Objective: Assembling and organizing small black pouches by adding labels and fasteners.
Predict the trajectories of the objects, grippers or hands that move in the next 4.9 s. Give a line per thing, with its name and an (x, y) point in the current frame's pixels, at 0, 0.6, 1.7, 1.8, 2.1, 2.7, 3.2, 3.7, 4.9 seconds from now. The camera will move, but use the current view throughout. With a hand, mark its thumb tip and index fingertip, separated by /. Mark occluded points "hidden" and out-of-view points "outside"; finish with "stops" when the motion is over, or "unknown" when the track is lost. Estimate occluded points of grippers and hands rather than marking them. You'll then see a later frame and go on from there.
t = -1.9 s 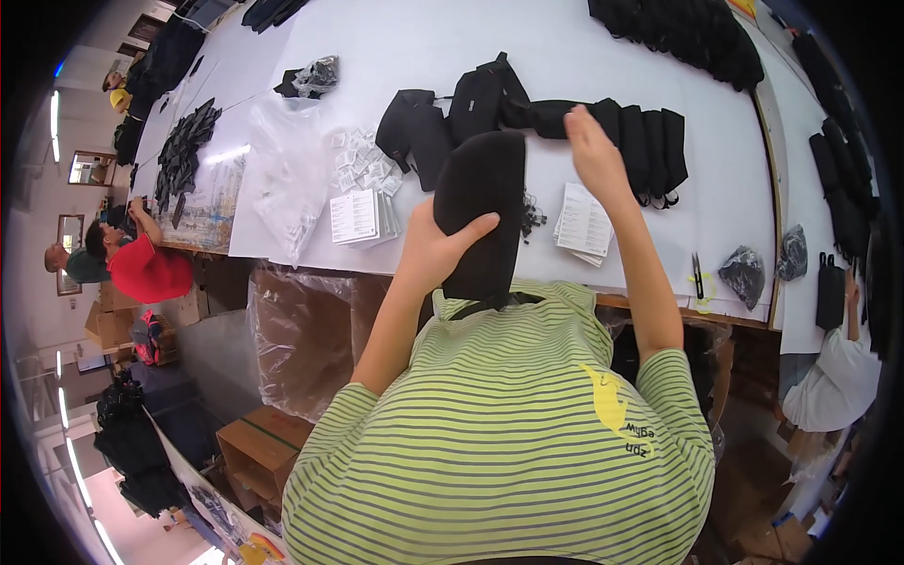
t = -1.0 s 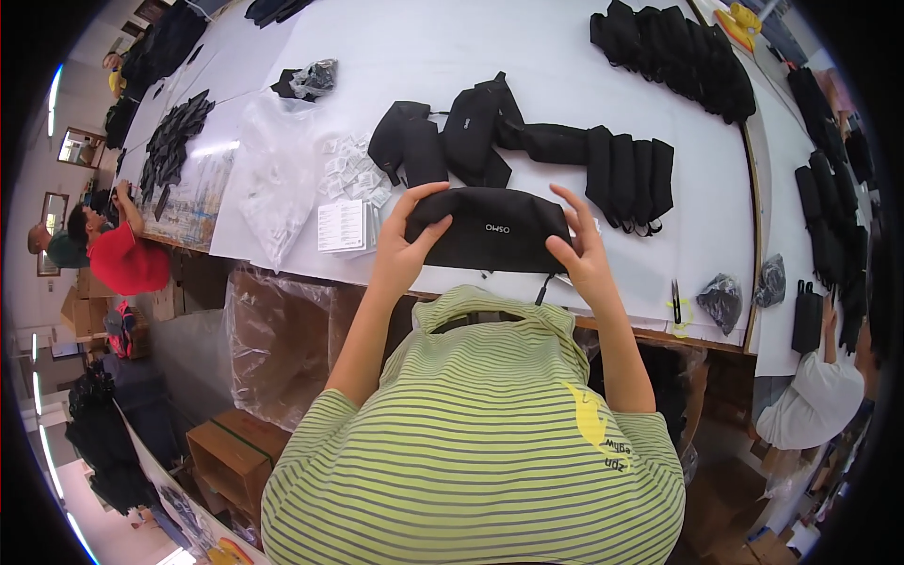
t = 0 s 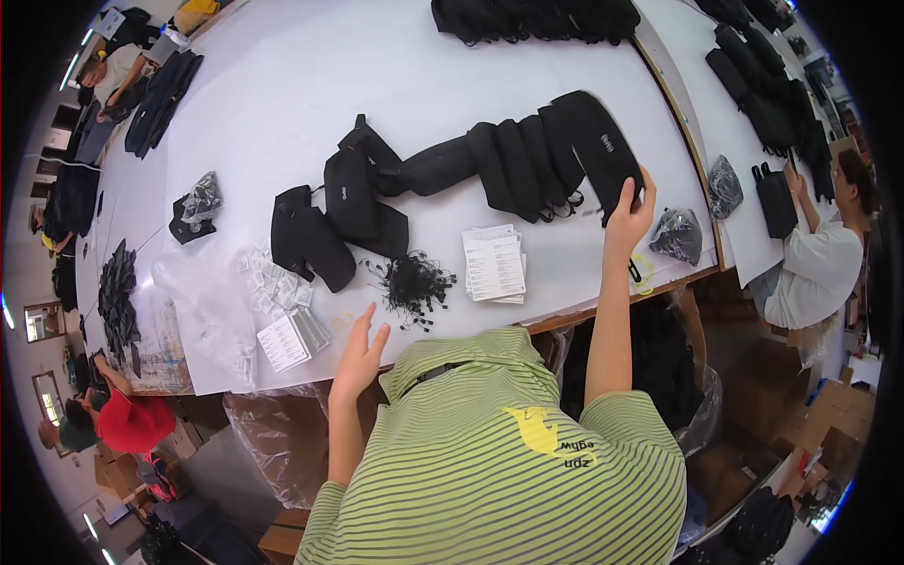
black OSMO pouch: (596, 148) (578, 136) stops
small hang tag card: (282, 343) (282, 343) (282, 343) (282, 343) (282, 343) (282, 343) (278, 329) (313, 339) (424, 356)
black string tag fastener: hidden hidden (388, 303) (385, 307) (380, 313) (368, 313) (397, 300) (418, 312) (422, 325)
left hand: (387, 328)/(372, 306) (444, 305)/(442, 295) (384, 313)/(381, 310) (377, 314)/(376, 309) (372, 318)/(368, 302) (360, 308)/(362, 293) (289, 334)/(264, 340) (308, 330)/(290, 324) (416, 328)/(416, 324)
right hand: (630, 178)/(635, 165) (569, 181)/(583, 148) (452, 296)/(448, 292) (440, 306)/(434, 301) (403, 320)/(397, 310) (375, 324)/(377, 313) (402, 298)/(407, 302) (423, 309)/(429, 308) (427, 330)/(430, 320)

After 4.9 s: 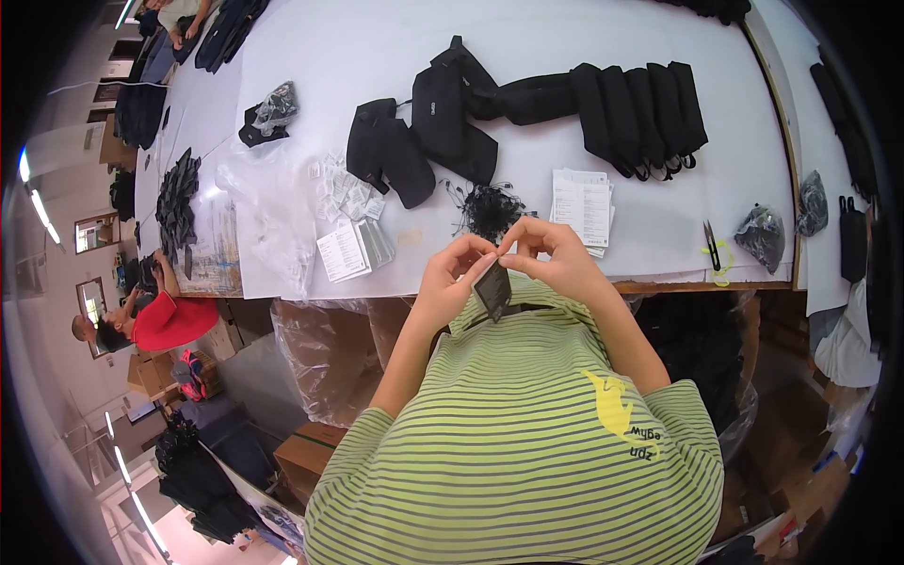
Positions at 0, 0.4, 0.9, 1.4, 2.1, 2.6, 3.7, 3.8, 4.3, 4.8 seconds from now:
black zippered pouch: (538, 99) (538, 99) (522, 114) (510, 208) (507, 229) (511, 263) (556, 238) (558, 243) (519, 252) (509, 249)
small hang tag card: (493, 290) (499, 210) (549, 197) (532, 257) (512, 268) (504, 294) (568, 286) (564, 286) (546, 318) hidden
black string tag fastener: (499, 256) (516, 205) (557, 204) (512, 232) (531, 247) (515, 263) hidden hidden hidden hidden
left hand: (491, 258)/(493, 254) (506, 161)/(505, 159) (476, 127)/(466, 119) (496, 234)/(508, 222) (460, 247)/(463, 244) (503, 267)/(500, 263) (552, 315)/(556, 306) (521, 277)/(533, 258) (507, 278)/(516, 262) (487, 274)/(501, 254)
right hand: (504, 262)/(509, 252) (518, 208)/(522, 217) (558, 204)/(561, 211) (517, 241)/(520, 237) (544, 248)/(546, 242) (527, 253)/(523, 262) (560, 239)/(566, 218) (568, 242)/(567, 224) (541, 260)/(527, 242) (531, 261)/(519, 243)

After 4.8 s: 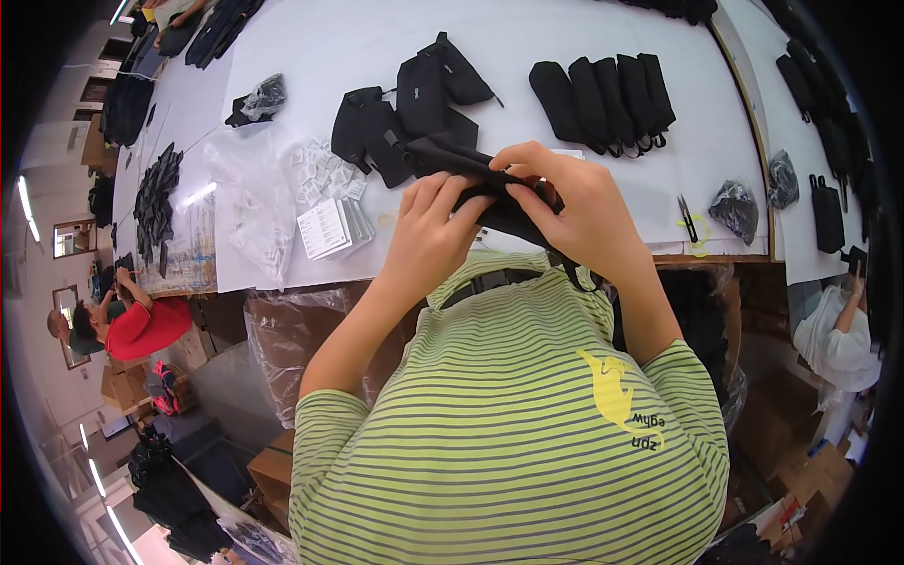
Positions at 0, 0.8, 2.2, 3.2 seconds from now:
black zippered pouch: (494, 191) (488, 215) (479, 261) (454, 274)
left hand: (472, 225)/(486, 199) (462, 233)/(467, 221) (466, 281)/(470, 273) (432, 297)/(424, 284)
right hand: (518, 187)/(507, 165) (508, 226)/(506, 211) (505, 273)/(501, 267) (545, 278)/(534, 247)

